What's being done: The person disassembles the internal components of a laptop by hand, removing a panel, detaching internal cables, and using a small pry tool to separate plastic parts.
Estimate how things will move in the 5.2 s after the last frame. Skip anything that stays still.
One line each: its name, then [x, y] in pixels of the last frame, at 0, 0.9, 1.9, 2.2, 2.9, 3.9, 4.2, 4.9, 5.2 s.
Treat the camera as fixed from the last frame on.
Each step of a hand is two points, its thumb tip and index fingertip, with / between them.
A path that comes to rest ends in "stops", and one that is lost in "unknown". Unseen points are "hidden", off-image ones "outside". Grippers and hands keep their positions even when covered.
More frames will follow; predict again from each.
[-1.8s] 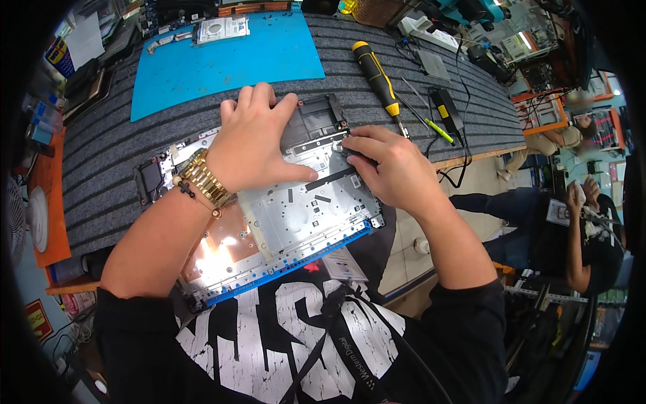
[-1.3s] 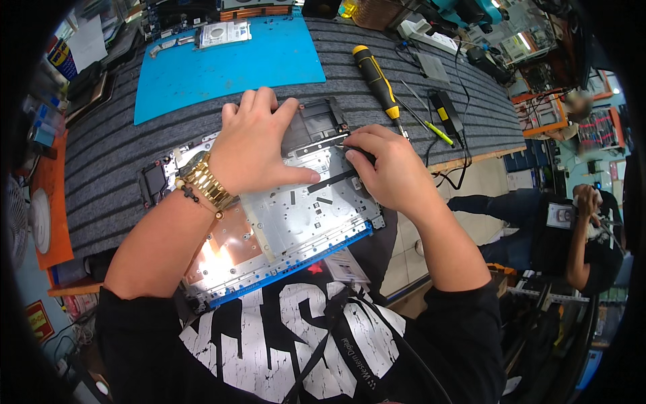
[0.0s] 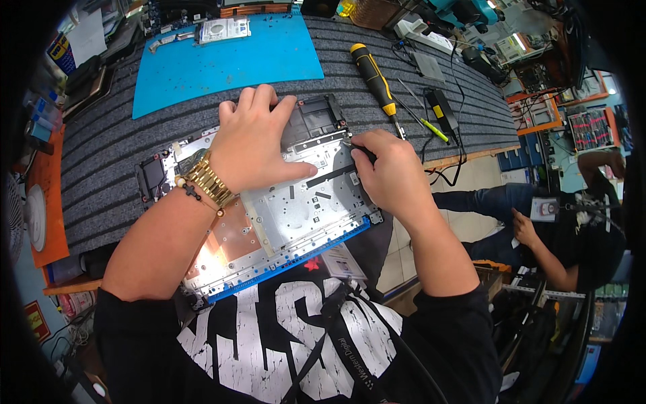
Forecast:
blue and black handled cutting/pry tool: [369, 155] [358, 153] [401, 113] [406, 124] [391, 149] [390, 145] [381, 156] [378, 162] [377, 162]
right hand: [357, 152]/[356, 143] [350, 149]/[354, 146] [364, 136]/[356, 126] [363, 140]/[353, 133] [367, 154]/[353, 139] [369, 144]/[372, 129] [366, 160]/[359, 141] [363, 163]/[353, 147] [364, 162]/[352, 146]

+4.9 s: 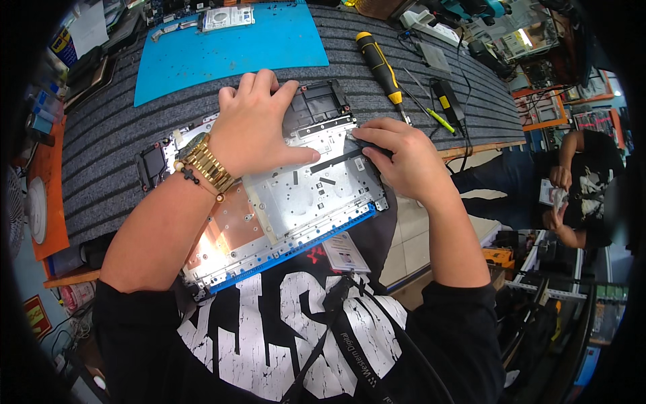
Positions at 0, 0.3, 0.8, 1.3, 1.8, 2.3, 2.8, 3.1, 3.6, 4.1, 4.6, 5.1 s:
blue and black handled cutting/pry tool: [384, 150] [382, 150] [382, 151] [388, 144] [388, 144] [383, 151] [388, 135] [400, 121] [401, 89] [394, 140] [380, 146] [380, 147]
right hand: [368, 151]/[358, 135] [370, 150]/[357, 134] [363, 150]/[355, 135] [371, 147]/[359, 131] [371, 147]/[357, 133] [364, 149]/[353, 137] [364, 138]/[357, 129] [367, 138]/[355, 128] [365, 131]/[358, 128] [369, 144]/[362, 127] [355, 148]/[347, 135] [354, 147]/[347, 136]

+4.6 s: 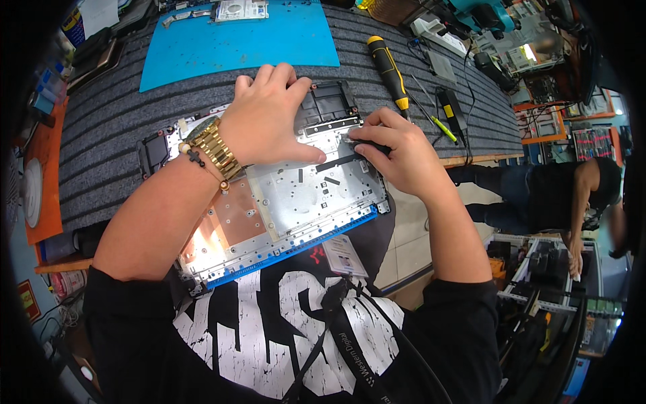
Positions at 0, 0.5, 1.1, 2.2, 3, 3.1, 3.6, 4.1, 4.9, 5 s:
blue and black handled cutting/pry tool: [386, 149] [385, 150] [387, 157] [390, 146] [382, 152] [382, 152] [380, 152] [389, 135] [438, 121] [427, 123]
right hand: [361, 150]/[354, 137] [360, 150]/[353, 137] [351, 149]/[349, 141] [355, 148]/[349, 137] [346, 152]/[342, 140] [345, 151]/[341, 140] [339, 148]/[339, 142] [360, 127]/[357, 123] [465, 77]/[448, 100] [443, 81]/[436, 102]

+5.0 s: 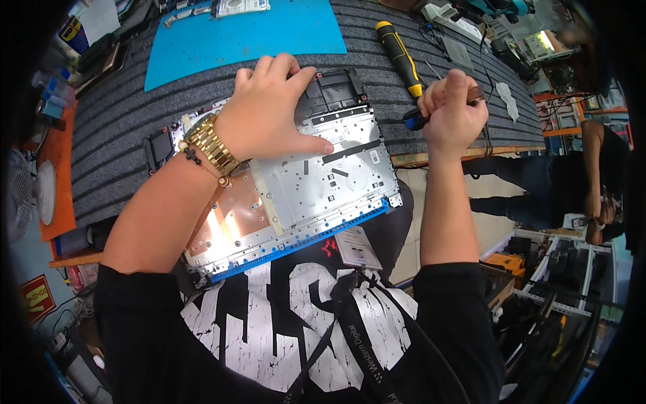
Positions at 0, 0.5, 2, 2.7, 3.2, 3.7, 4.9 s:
blue and black handled cutting/pry tool: [440, 110] [436, 106] [261, 304] [383, 228] [387, 225] [385, 225] [402, 177]
left hand: [321, 148]/[309, 73] [312, 92]/[303, 62] [252, 166]/[281, 156] [244, 176]/[270, 160] [242, 170]/[272, 151] [230, 152]/[260, 132] [265, 190]/[290, 172]
right hand: [455, 65]/[450, 88] [448, 65]/[439, 83] [304, 306]/[281, 282] [374, 249]/[366, 217] [376, 245]/[371, 215] [384, 235]/[365, 204] [400, 192]/[396, 152]

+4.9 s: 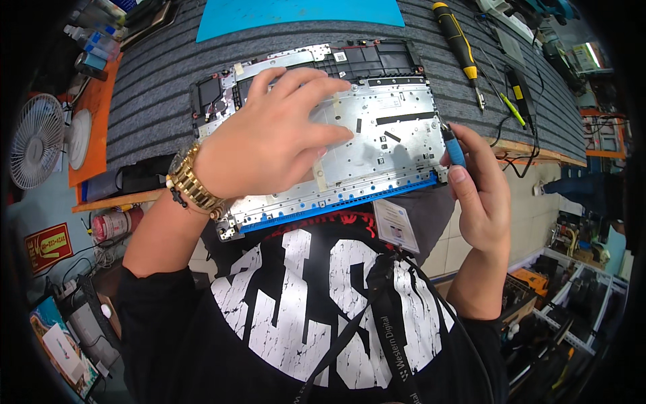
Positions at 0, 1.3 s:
blue and black handled cutting/pry tool: [455, 153] [390, 167]
left hand: [313, 146]/[342, 131] [292, 77]/[297, 46]
right hand: [452, 167]/[451, 127] [397, 168]/[374, 143]

